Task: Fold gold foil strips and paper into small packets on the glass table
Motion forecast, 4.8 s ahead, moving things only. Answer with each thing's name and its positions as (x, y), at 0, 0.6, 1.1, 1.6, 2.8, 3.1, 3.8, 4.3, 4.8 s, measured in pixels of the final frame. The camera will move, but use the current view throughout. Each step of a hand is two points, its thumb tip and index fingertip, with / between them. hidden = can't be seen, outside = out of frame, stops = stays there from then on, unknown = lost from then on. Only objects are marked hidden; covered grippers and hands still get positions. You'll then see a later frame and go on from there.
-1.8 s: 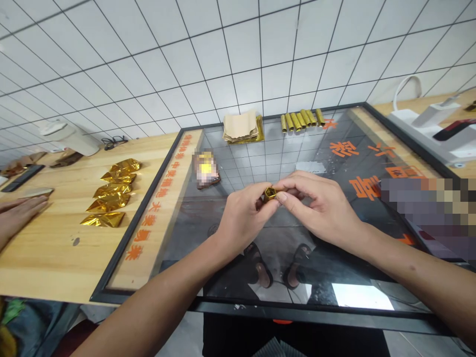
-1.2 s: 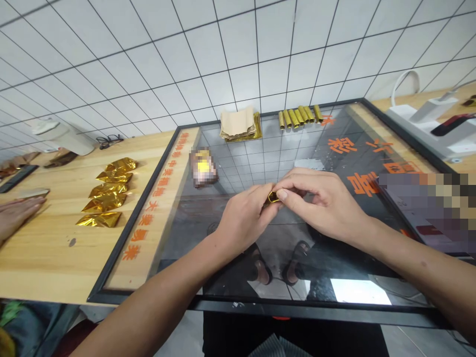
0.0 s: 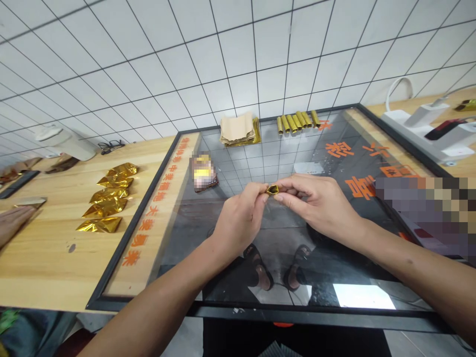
rolled gold foil tube: (272, 189) (274, 190) (273, 191) (273, 191) (267, 187) (265, 187) (263, 188) (266, 190) (263, 185)
left hand: (263, 196)/(268, 193) (267, 197)/(273, 190) (264, 200)/(271, 191) (262, 198)/(271, 189) (269, 188)/(270, 188) (269, 186)/(267, 189) (276, 195)/(268, 183) (271, 201)/(278, 188) (261, 181)/(258, 182)
right hand: (278, 195)/(272, 193) (279, 194)/(272, 191) (278, 195)/(272, 195) (278, 195)/(274, 194) (275, 202)/(276, 207) (275, 202)/(279, 207) (273, 206)/(276, 208) (272, 205)/(276, 203) (271, 206)/(271, 187)

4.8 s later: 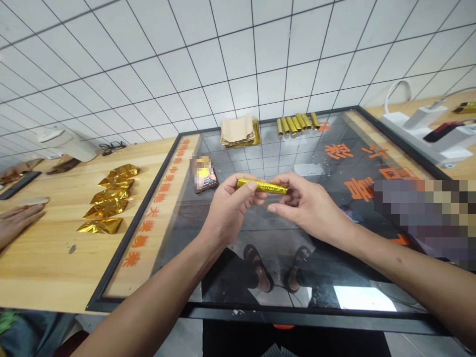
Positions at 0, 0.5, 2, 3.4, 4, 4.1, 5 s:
rolled gold foil tube: (263, 186) (266, 189) (278, 193) (272, 197) (273, 194) stops
left hand: (261, 182)/(258, 184) (267, 197)/(266, 183) (277, 203)/(282, 203) (256, 200)/(258, 206) (272, 203)/(274, 193) (271, 201)/(275, 196) (267, 196)/(264, 210)
right hand: (271, 208)/(271, 188) (275, 195)/(275, 184) (274, 202)/(270, 196) (278, 201)/(274, 196) (270, 204)/(268, 202) (270, 204)/(268, 203) (272, 201)/(264, 196)

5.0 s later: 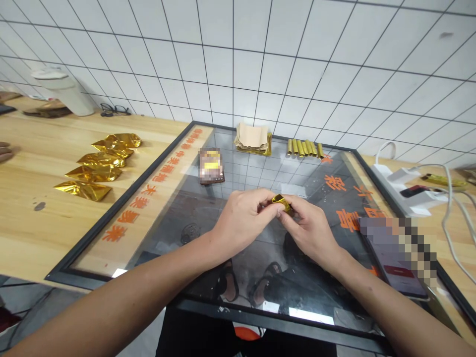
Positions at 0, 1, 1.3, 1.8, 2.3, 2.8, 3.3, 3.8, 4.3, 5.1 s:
rolled gold foil tube: (282, 203) (287, 205) (285, 208) (287, 206) (285, 209) (289, 211) (287, 217) (280, 216) (285, 197) (283, 204)
left hand: (278, 204)/(272, 216) (275, 206)/(274, 221) (273, 208)/(266, 223) (284, 215)/(283, 205) (280, 213)/(283, 207) (277, 209)/(281, 206) (274, 219)/(279, 215) (264, 217)/(274, 220) (264, 203)/(265, 197) (270, 215)/(274, 216)
right hand: (277, 210)/(271, 204) (280, 210)/(275, 204) (278, 214)/(274, 209) (279, 211)/(280, 215) (279, 213)/(278, 215) (285, 213)/(275, 206) (291, 219)/(275, 206) (290, 217)/(275, 210) (288, 204)/(287, 187) (278, 213)/(275, 203)

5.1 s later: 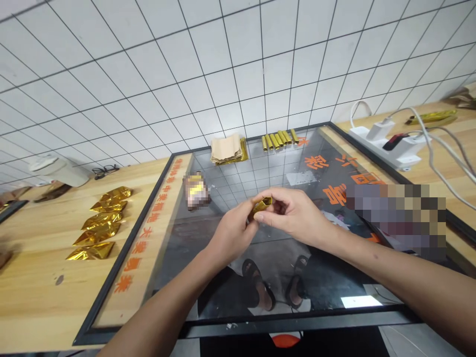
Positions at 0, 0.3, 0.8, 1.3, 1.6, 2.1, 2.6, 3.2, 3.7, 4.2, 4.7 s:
rolled gold foil tube: (263, 204) (264, 208) (265, 208) (267, 205) (261, 213) (259, 215) (262, 208) (265, 210) (264, 208) (267, 213) (268, 215)
left hand: (256, 218)/(260, 218) (256, 217)/(261, 215) (258, 219)/(262, 217) (247, 211)/(253, 201) (251, 214)/(258, 215) (245, 215)/(254, 222) (246, 211)/(249, 203) (251, 216)/(252, 222) (260, 220)/(262, 208) (262, 221)/(267, 213) (266, 222)/(270, 216)
right hand: (257, 216)/(252, 207) (255, 218)/(252, 212) (258, 216)/(252, 212) (265, 210)/(259, 209) (265, 215)/(266, 217) (264, 216)/(266, 217) (264, 215)/(258, 211) (262, 215)/(264, 216) (265, 215)/(271, 218) (263, 217)/(266, 222) (269, 219)/(268, 225)

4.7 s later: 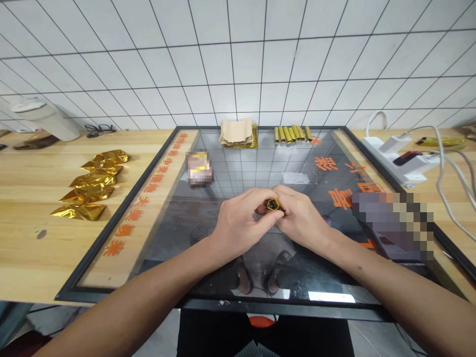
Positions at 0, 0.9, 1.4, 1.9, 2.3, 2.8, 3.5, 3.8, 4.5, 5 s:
rolled gold foil tube: (272, 205) (262, 193) (270, 188) (260, 190) (262, 195) (271, 166) (268, 136) (268, 137) (275, 133) hidden
left hand: (272, 212)/(278, 206) (261, 199)/(269, 198) (267, 211)/(285, 203) (266, 185)/(260, 186) (265, 188)/(258, 192) (258, 184)/(256, 182) (257, 195)/(262, 188) (258, 196)/(262, 189) stops
right hand: (273, 210)/(272, 214) (272, 196)/(269, 175) (274, 186)/(268, 176) (266, 189)/(259, 186) (265, 205)/(261, 197) (271, 174)/(270, 165) (269, 128)/(272, 122) (267, 135)/(262, 133) (273, 140)/(270, 138) (225, 130)/(234, 131)

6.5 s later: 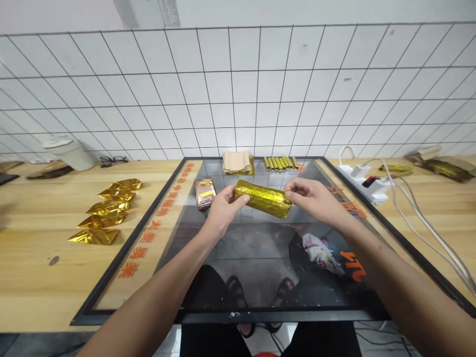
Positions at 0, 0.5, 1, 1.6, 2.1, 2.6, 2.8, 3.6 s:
gold foil sheet with tan paper backing: (263, 199) (263, 210) (268, 216) (267, 211) (260, 204) stops
left hand: (251, 195)/(247, 189) (254, 198)/(251, 200) (253, 198)/(250, 211) (256, 202)/(254, 207) (249, 197)/(247, 204) (248, 198)/(247, 203) (246, 197)/(246, 203) (245, 202)/(245, 194)
right hand: (285, 195)/(289, 198) (278, 198)/(283, 203) (284, 190)/(287, 203) (284, 188)/(285, 201) (273, 201)/(276, 204) (273, 199)/(277, 207) (272, 201)/(280, 208) (286, 198)/(282, 200)

